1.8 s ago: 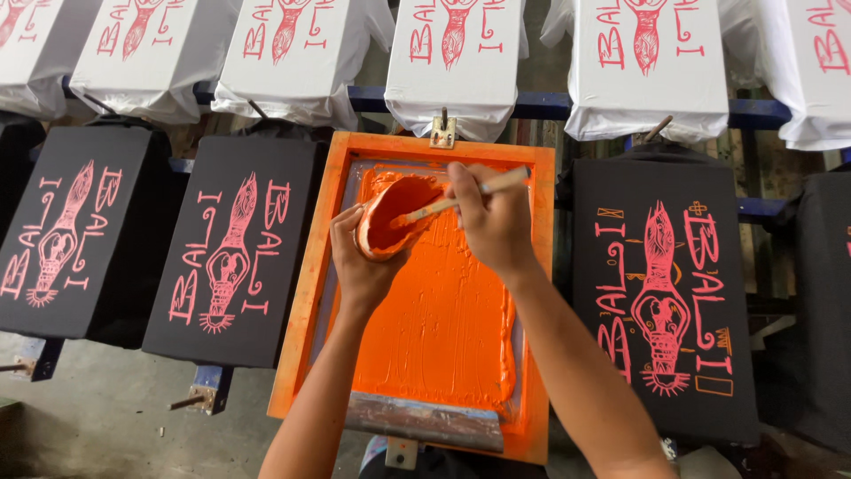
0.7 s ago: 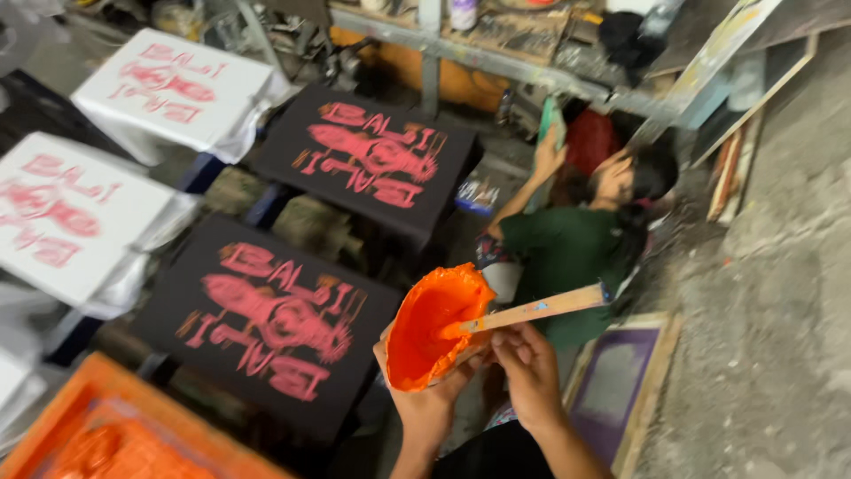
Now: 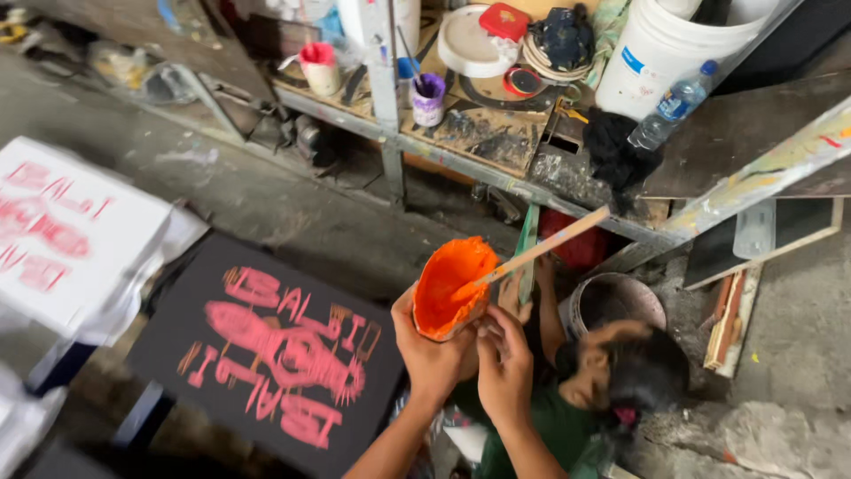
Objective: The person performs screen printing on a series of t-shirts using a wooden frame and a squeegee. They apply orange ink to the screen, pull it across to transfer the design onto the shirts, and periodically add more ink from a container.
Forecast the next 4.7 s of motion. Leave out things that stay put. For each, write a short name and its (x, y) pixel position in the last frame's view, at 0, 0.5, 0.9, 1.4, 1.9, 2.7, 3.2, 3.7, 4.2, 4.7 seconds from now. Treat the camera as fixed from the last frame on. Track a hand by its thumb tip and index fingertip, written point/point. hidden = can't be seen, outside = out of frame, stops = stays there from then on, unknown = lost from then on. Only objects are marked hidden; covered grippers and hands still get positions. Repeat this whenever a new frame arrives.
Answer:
orange ink cup: (452, 290) (462, 147) (480, 122) (461, 104) hidden hidden hidden hidden hidden hidden
wooden stirring stick: (535, 251) (507, 119) (521, 94) (492, 77) hidden hidden hidden hidden hidden hidden
left hand: (475, 321)/(421, 288) (475, 169)/(442, 151) (484, 150)/(457, 124) (436, 183)/(437, 187) outside outside outside outside outside outside
right hand: (486, 333)/(487, 309) (481, 178)/(483, 168) (485, 155)/(493, 143) (440, 184)/(439, 178) outside outside outside outside outside outside

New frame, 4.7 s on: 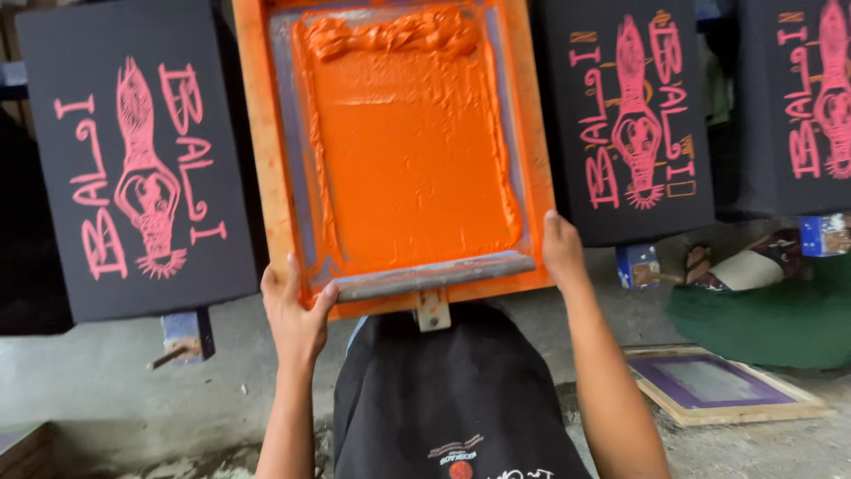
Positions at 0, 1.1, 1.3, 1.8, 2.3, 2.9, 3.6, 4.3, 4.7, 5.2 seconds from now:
gray squeegee: (428, 277) outside (397, 36) outside (405, 165) (418, 226) (423, 217) (404, 193) (372, 35) (388, 268)
left hand: (339, 286)/(293, 253) outside (328, 102)/(331, 90) (310, 32)/outside (342, 216)/(349, 200) (353, 275)/(358, 261) (432, 317)/(417, 347) (430, 326)/(408, 356) (427, 328)/(406, 355) (304, 271)/(261, 251)
right hand: (552, 211)/(541, 220) outside (464, 76)/(490, 55) (451, 15)/outside (477, 193)/(503, 177) (486, 247)/(512, 237) (438, 238)/(431, 226) (429, 208)/(418, 203) (396, 56)/(382, 48) (411, 277)/(407, 277)

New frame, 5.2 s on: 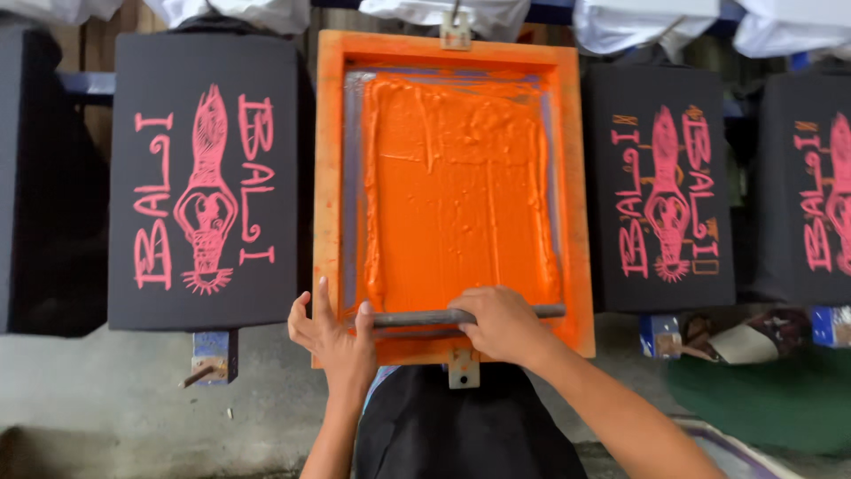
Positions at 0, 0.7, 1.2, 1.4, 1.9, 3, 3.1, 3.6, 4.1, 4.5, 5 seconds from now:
orange wooden screen printing frame: (452, 197) (475, 212) (451, 217) (437, 217) (423, 196) (425, 188) (428, 193) (427, 188) (434, 184) stops
gray squeegee: (459, 317) (492, 341) (467, 328) (455, 330) (431, 323) (435, 326) (437, 330) (436, 322) (446, 110) (446, 149) (446, 308)
left hand: (362, 306)/(322, 281) (386, 341)/(338, 292) (355, 336)/(310, 297) (342, 333)/(296, 293) (335, 322)/(300, 281) (345, 339)/(302, 290) (347, 339)/(303, 289) (350, 331)/(299, 285) (355, 120)/(364, 103) (365, 156)/(366, 143) (367, 318)/(374, 307)
right hand: (462, 324)/(457, 323) (624, 282)/(604, 306) (602, 275)/(584, 307) (597, 273)/(581, 288) (565, 277)/(557, 276) (576, 285)/(562, 317) (575, 284)/(567, 319) (560, 297)/(563, 283) (489, 130)/(531, 98) (484, 167)/(521, 140) (497, 309)/(525, 304)

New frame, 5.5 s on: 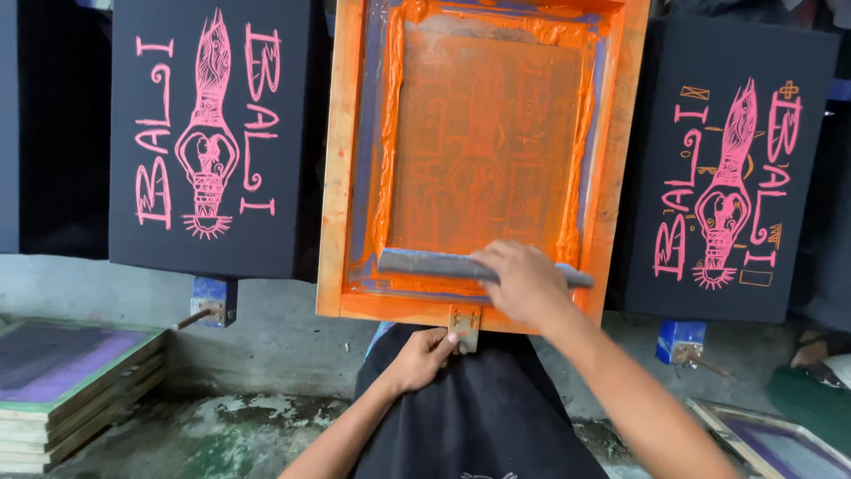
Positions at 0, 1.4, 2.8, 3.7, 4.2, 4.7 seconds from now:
orange wooden screen printing frame: (479, 144) (472, 147) (437, 142) stops
gray squeegee: (484, 269) (479, 251) (422, 266) (407, 276) outside (427, 275)
left hand: (462, 334)/(458, 356) (364, 292)/(349, 303) (310, 259)/(272, 216) (323, 282)/(298, 252) outside (346, 282)/(352, 270)
right hand: (486, 281)/(475, 255) (479, 256)/(468, 250) (579, 247)/(566, 256) (457, 304)/(475, 269) (509, 15)/outside (483, 289)/(514, 289)

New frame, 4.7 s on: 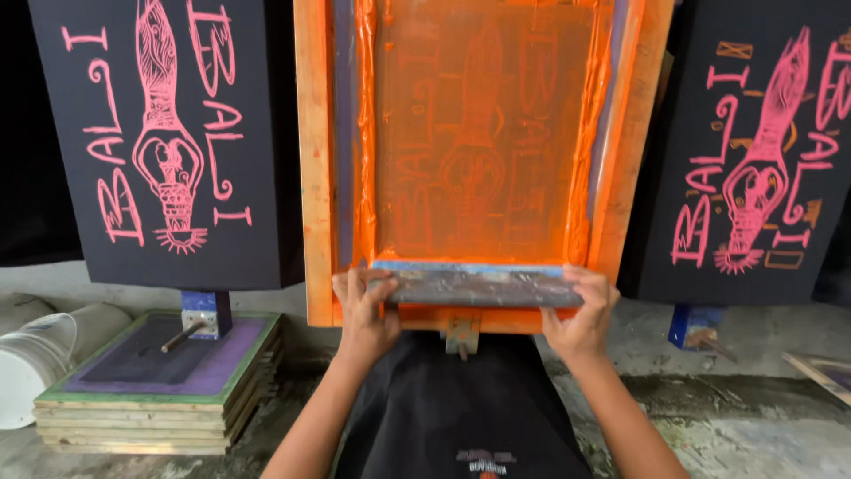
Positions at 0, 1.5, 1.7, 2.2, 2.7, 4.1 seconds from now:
orange wooden screen printing frame: (476, 133) (477, 150) (478, 146) (479, 151) (471, 162) (416, 133)
gray squeegee: (476, 286) (496, 43) (485, 62) (448, 301) (479, 330) (408, 294)
left hand: (387, 296)/(397, 289) (462, 362)/(432, 385) (458, 356)/(428, 380) (345, 285)/(307, 242) (342, 351)/(287, 290) (293, 301)/(251, 246)
right hand: (536, 296)/(571, 296) (498, 62)/(490, 60) (504, 86)/(482, 65) (522, 288)/(524, 252) (650, 274)/(628, 283) (552, 256)/(550, 242)

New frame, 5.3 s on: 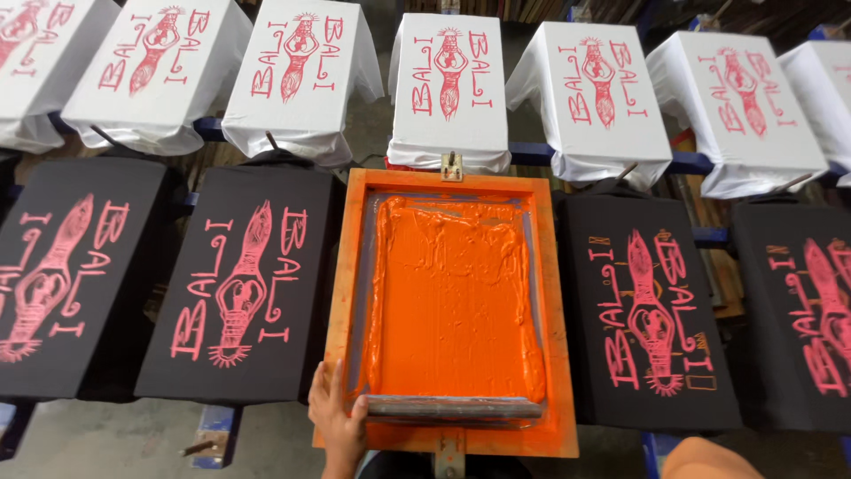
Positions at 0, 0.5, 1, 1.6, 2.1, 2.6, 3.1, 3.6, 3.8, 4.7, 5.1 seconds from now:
orange wooden screen printing frame: (449, 309) (444, 304) (448, 304) (453, 287) (453, 287) (453, 287) (453, 287) (457, 310) (455, 311) (453, 305) (450, 303)
gray squeegee: (452, 407) (449, 403) (452, 408) (449, 401) (465, 217) (467, 326) (465, 400) (486, 406) (494, 414) (464, 259) (459, 412)
left hand: (358, 391)/(337, 359) (358, 390)/(336, 357) (360, 395)/(338, 360) (373, 406)/(364, 388) (397, 219)/(407, 211) (396, 330)/(402, 324) (401, 417)/(401, 408) outside outside outside (364, 394)/(333, 371)

